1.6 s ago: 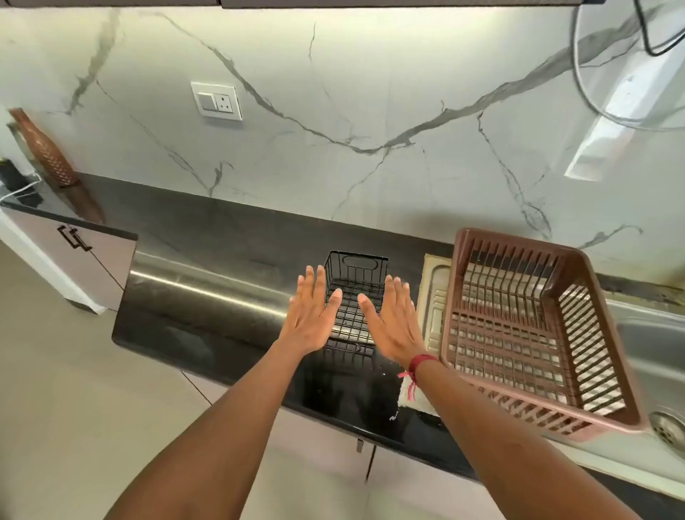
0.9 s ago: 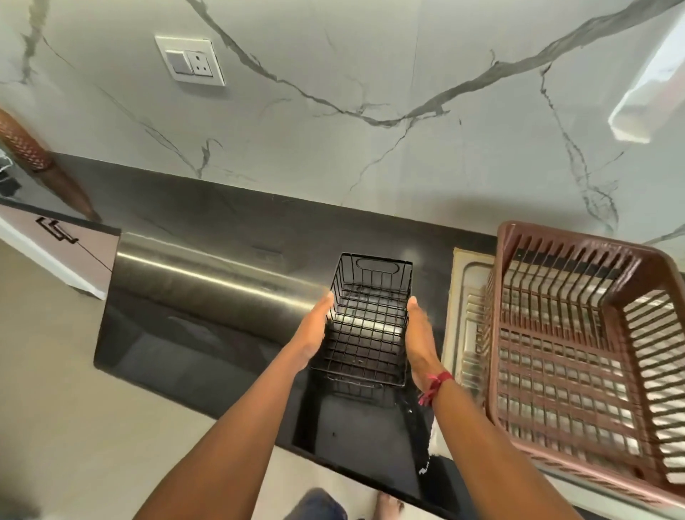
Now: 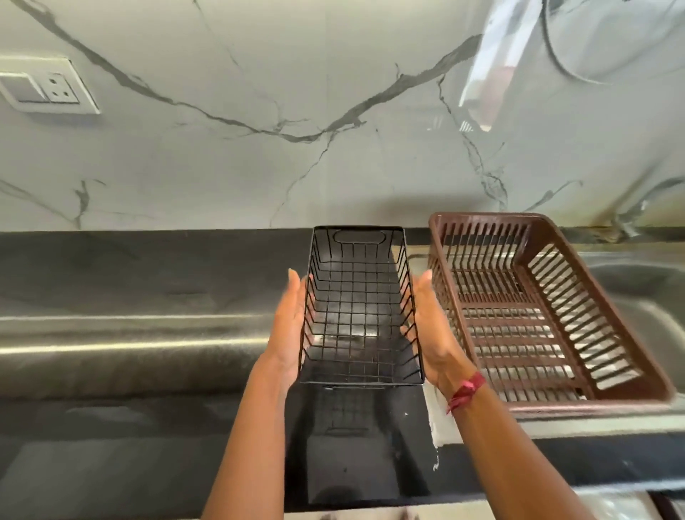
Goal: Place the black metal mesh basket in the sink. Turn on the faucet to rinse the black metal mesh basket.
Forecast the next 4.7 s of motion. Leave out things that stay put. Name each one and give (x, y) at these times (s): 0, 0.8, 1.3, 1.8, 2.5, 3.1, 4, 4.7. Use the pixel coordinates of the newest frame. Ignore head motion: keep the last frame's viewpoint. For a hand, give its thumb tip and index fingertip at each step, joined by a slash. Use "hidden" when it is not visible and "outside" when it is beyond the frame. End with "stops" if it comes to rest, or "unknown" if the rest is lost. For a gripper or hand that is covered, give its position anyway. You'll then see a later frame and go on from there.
black wire mesh basket: (359, 308) outside outside outside outside (660, 332) stops
left hand: (300, 270)/(318, 273) (675, 261)/(593, 245) outside outside (676, 307)/(677, 312) (637, 312)/(642, 320) (649, 333)/(605, 320) (648, 339)/(612, 331)
right hand: (425, 273)/(411, 270) outside outside outside outside (668, 294)/(646, 308) (673, 263)/(664, 246) (660, 249)/(626, 236)

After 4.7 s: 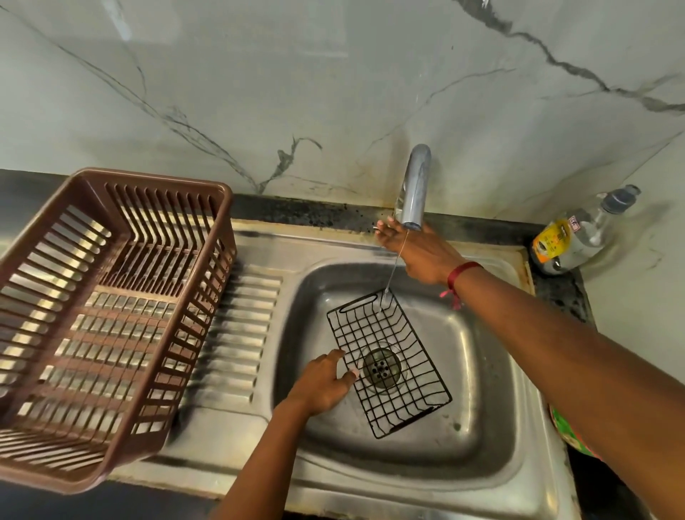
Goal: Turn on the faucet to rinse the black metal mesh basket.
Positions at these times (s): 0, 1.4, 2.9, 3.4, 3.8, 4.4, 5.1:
black wire mesh basket: (386, 362) (386, 360) (413, 331) (400, 319) (395, 327) (383, 324) (372, 315)
left hand: (356, 369)/(342, 349) (353, 316)/(343, 300) (375, 313)/(372, 304) (364, 308)/(358, 297) (353, 316)/(349, 309) (343, 317)/(334, 298) (326, 308)/(323, 297)
right hand: (416, 252)/(375, 229) (430, 346)/(421, 352) (385, 277)/(378, 281) (385, 273)/(375, 275) (393, 284)/(384, 292) (389, 291)/(389, 297) (388, 269)/(398, 289)

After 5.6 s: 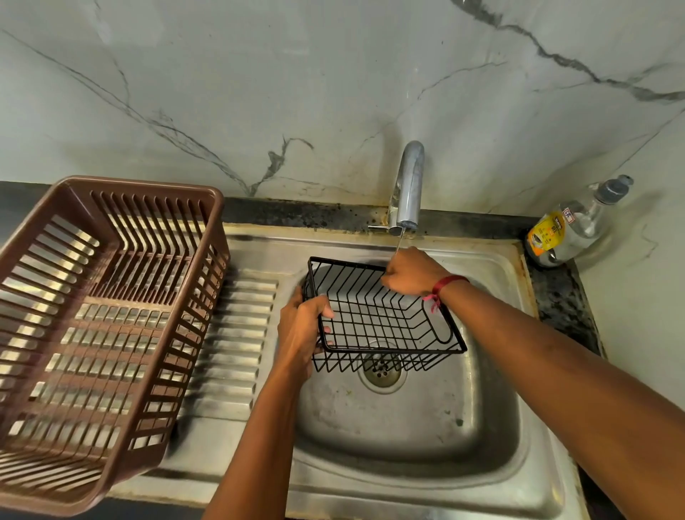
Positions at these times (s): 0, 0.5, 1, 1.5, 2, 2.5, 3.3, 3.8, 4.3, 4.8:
black wire mesh basket: (379, 317) (400, 323) (420, 336) (413, 360) (400, 355) (408, 357) (410, 352) (418, 350) (400, 364) (381, 335)
left hand: (332, 315)/(328, 294) (356, 312)/(350, 297) (374, 316)/(372, 309) (380, 297)/(368, 293) (382, 340)/(345, 317) (374, 336)/(366, 332) (382, 331)/(353, 318) (387, 330)/(369, 321) (384, 312)/(370, 314) (316, 310)/(322, 307)
right hand: (385, 273)/(393, 290) (369, 273)/(363, 279) (372, 262)/(370, 273) (386, 276)/(370, 275) (408, 265)/(404, 268) (390, 287)/(393, 298) (382, 270)/(379, 279) (378, 256)/(382, 271) (373, 270)/(361, 268) (414, 269)/(412, 265)

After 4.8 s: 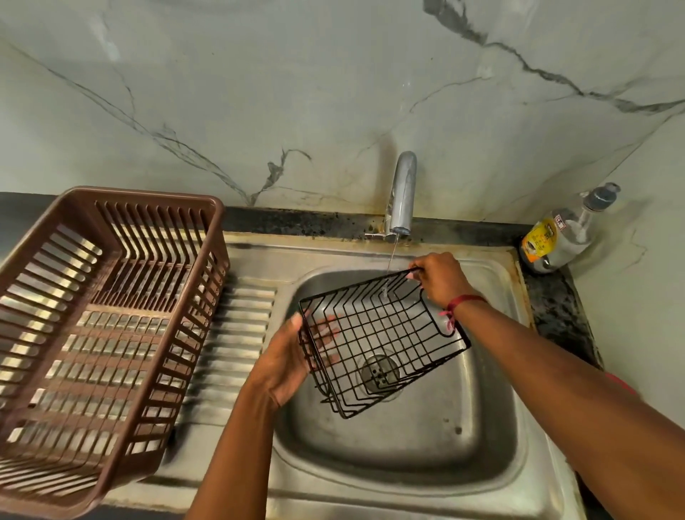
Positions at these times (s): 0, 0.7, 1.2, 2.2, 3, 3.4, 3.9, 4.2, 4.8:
black wire mesh basket: (378, 341) (356, 331) (373, 326) (404, 335) (404, 344) (395, 353) (389, 358) (396, 362) (403, 357)
left hand: (312, 315)/(319, 313) (299, 309)/(295, 305) (319, 306)/(313, 302) (363, 315)/(335, 305) (367, 306)/(346, 304) (335, 302)/(338, 304) (357, 333)/(327, 318) (362, 332)/(334, 319) (371, 331)/(336, 305)
right hand: (410, 276)/(408, 272) (381, 287)/(381, 296) (392, 276)/(381, 288) (363, 268)/(354, 271) (366, 271)/(368, 278) (397, 273)/(393, 277) (399, 280)/(395, 278) (379, 280)/(377, 284) (383, 280)/(383, 287)

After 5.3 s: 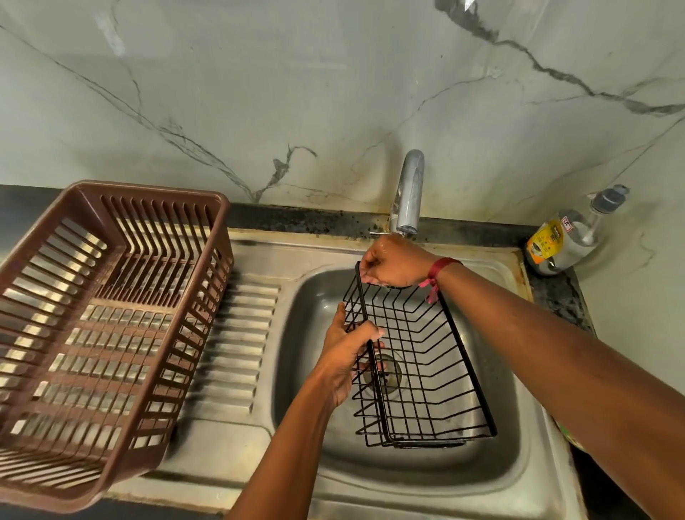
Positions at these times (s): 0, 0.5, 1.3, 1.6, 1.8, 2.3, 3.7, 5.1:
black wire mesh basket: (416, 362) (410, 356) (369, 325) (357, 322) (360, 321) (374, 321) (411, 334) (392, 346)
left hand: (385, 334)/(362, 306) (381, 325)/(350, 299) (311, 330)/(312, 326) (295, 317)/(301, 320) (300, 316)/(302, 317) (314, 313)/(323, 314) (369, 314)/(359, 314) (363, 328)/(338, 305)
right hand: (374, 270)/(370, 275) (364, 268)/(358, 248) (405, 269)/(411, 272) (381, 279)/(380, 282) (385, 279)/(381, 286) (387, 275)/(380, 281) (365, 266)/(358, 268) (391, 266)/(383, 260)

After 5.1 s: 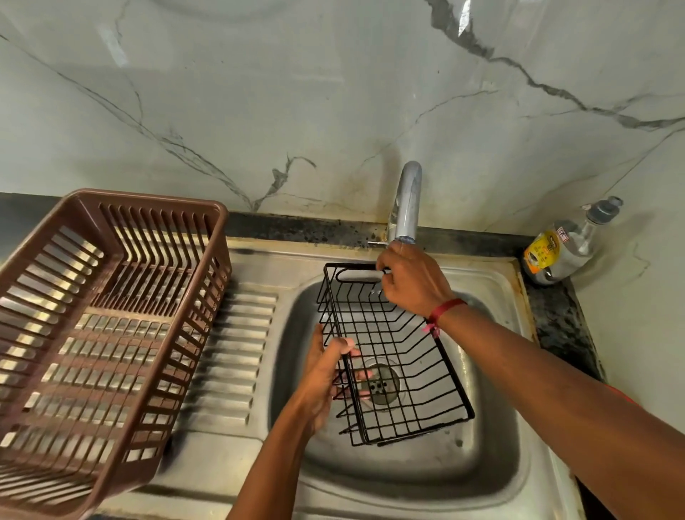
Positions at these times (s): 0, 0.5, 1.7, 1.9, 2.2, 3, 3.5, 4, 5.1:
black wire mesh basket: (391, 356) (396, 362) (399, 379) (381, 372) (361, 345) (358, 333) (379, 338) (392, 336) (414, 347)
left hand: (361, 338)/(336, 314) (364, 341)/(343, 311) (373, 338)/(361, 323) (322, 324)/(332, 324) (302, 342)/(305, 330) (298, 329)/(301, 332) (327, 329)/(324, 320) (344, 326)/(335, 316) (366, 326)/(360, 328)
right hand: (389, 275)/(381, 269) (393, 284)/(393, 290) (363, 291)/(348, 285) (378, 280)/(370, 278) (388, 283)/(392, 282) (396, 286)/(391, 292) (369, 283)/(367, 292) (372, 278)/(360, 284) (376, 271)/(368, 281)

